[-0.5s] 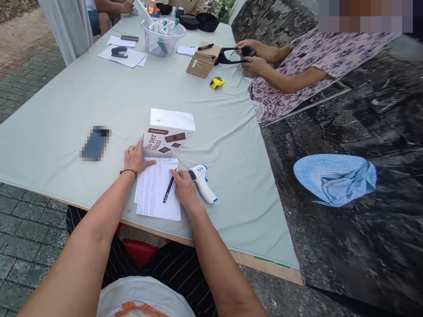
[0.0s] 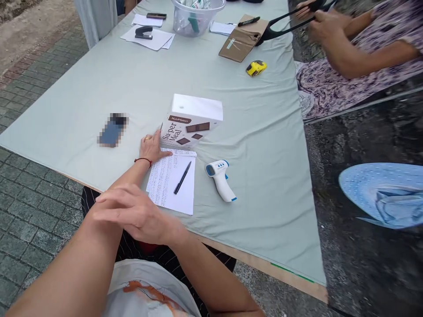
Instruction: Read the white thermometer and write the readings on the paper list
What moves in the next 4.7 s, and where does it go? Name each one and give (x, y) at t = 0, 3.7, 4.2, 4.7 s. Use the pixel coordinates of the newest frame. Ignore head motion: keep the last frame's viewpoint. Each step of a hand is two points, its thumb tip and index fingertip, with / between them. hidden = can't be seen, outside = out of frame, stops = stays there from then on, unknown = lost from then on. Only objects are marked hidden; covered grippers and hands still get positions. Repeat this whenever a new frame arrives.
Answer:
white and blue infrared thermometer: (221, 180) hidden hidden (186, 149)
left hand: (171, 155)/(160, 132) (167, 131)/(165, 132) stops

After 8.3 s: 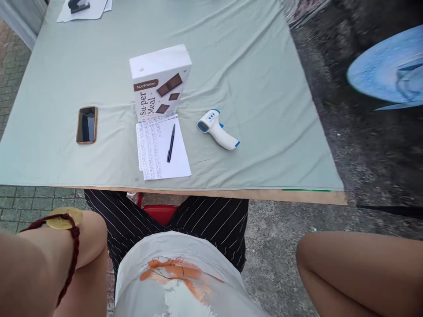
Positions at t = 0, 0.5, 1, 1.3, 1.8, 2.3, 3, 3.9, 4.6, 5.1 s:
black pen: (171, 143) (171, 143) (171, 143) (165, 145) (186, 127) (177, 132) (174, 134) (175, 135) stops

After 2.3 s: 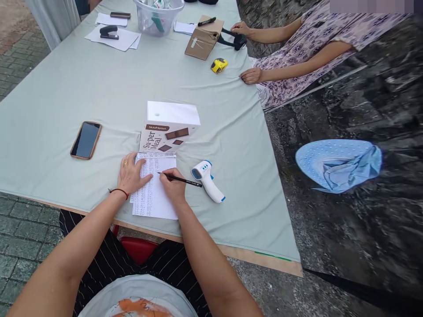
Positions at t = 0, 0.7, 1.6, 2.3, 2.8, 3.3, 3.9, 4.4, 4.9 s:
white and blue infrared thermometer: (208, 181) (208, 181) (208, 181) (208, 181) (208, 181) (208, 181) (208, 181) (208, 181) (199, 168)
black pen: (181, 180) (178, 180) (178, 180) (177, 180) (178, 179) (180, 179) (176, 185) (163, 183) (163, 183)
white Super Meal box: (170, 128) (170, 128) (170, 128) (170, 128) (170, 128) (170, 128) (170, 128) (169, 128) (157, 128)
left hand: (150, 175)/(145, 163) (150, 175)/(145, 163) (151, 176)/(145, 163) (151, 176)/(146, 163) (151, 176)/(145, 162) (151, 176)/(145, 162) (150, 174)/(145, 163) (147, 151)/(140, 129) (138, 138)/(136, 133)
right hand: (163, 174)/(164, 175) (161, 175)/(161, 177) (162, 176)/(162, 177) (162, 176)/(163, 177) (162, 175)/(163, 177) (164, 174)/(164, 177) (172, 173)/(166, 165) (185, 175)/(184, 163) (195, 171)/(193, 173)

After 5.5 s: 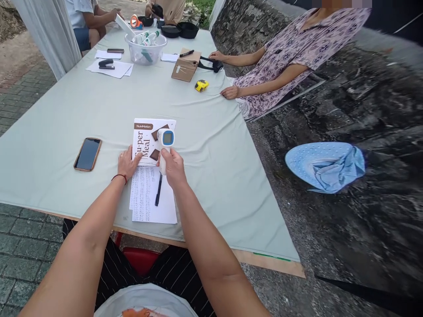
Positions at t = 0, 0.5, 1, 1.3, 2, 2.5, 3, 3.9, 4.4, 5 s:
white and blue infrared thermometer: (165, 146) (165, 145) (163, 146) (162, 147) (191, 188) (199, 179) (203, 184) stops
black pen: (159, 189) (159, 189) (159, 189) (159, 189) (159, 189) (159, 189) (160, 187) (173, 185) stops
left hand: (140, 152)/(137, 147) (140, 152)/(137, 147) (141, 152)/(139, 147) (144, 154)/(139, 149) (147, 159)/(139, 148) (143, 157)/(133, 140) (146, 164)/(128, 138) (150, 167)/(133, 139) stops

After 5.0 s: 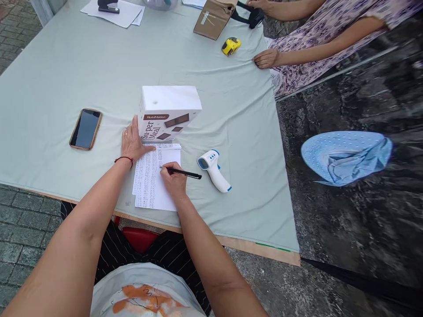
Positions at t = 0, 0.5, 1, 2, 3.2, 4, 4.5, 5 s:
white and blue infrared thermometer: (214, 171) (214, 171) (214, 171) (214, 171) (214, 171) (175, 153) (163, 150) (164, 149)
black pen: (182, 172) (182, 172) (184, 172) (184, 172) (161, 172) (156, 180) stops
white Super Meal box: (170, 114) (170, 114) (170, 114) (170, 114) (160, 118) stops
left hand: (153, 150)/(137, 113) (153, 150)/(137, 113) (153, 150)/(137, 114) (153, 150)/(137, 113) (136, 125)/(129, 116) (137, 126)/(137, 123) stops
right hand: (165, 169)/(163, 169) (166, 168)/(164, 169) (166, 168)/(164, 169) (167, 168)/(166, 169) (173, 168)/(171, 154) (170, 157)/(167, 162) (158, 151)/(156, 157) (158, 150)/(156, 154)

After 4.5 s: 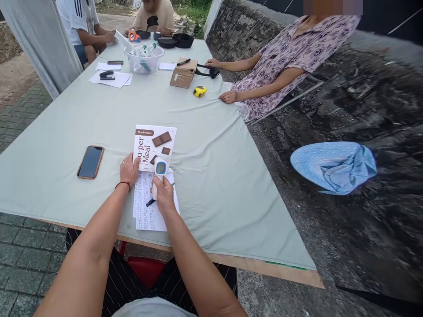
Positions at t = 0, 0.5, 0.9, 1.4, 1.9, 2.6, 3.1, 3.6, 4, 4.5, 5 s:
white and blue infrared thermometer: (159, 174) (159, 174) (160, 173) (164, 182) (176, 188) (200, 183) (203, 190) stops
black pen: (153, 201) (153, 201) (153, 201) (153, 201) (153, 201) (153, 201) (158, 197) (181, 194) (177, 195) stops
left hand: (138, 157)/(137, 155) (138, 157)/(137, 155) (140, 157)/(138, 155) (144, 159)/(138, 155) (145, 161)/(137, 150) (149, 166)/(138, 151) stops
right hand: (154, 176)/(154, 181) (154, 175)/(154, 179) (154, 175)/(154, 178) (158, 183)/(158, 187) (171, 190)/(168, 191) (197, 187)/(201, 182) (174, 191)/(169, 190) (164, 191)/(164, 190) (164, 192)/(162, 193) stops

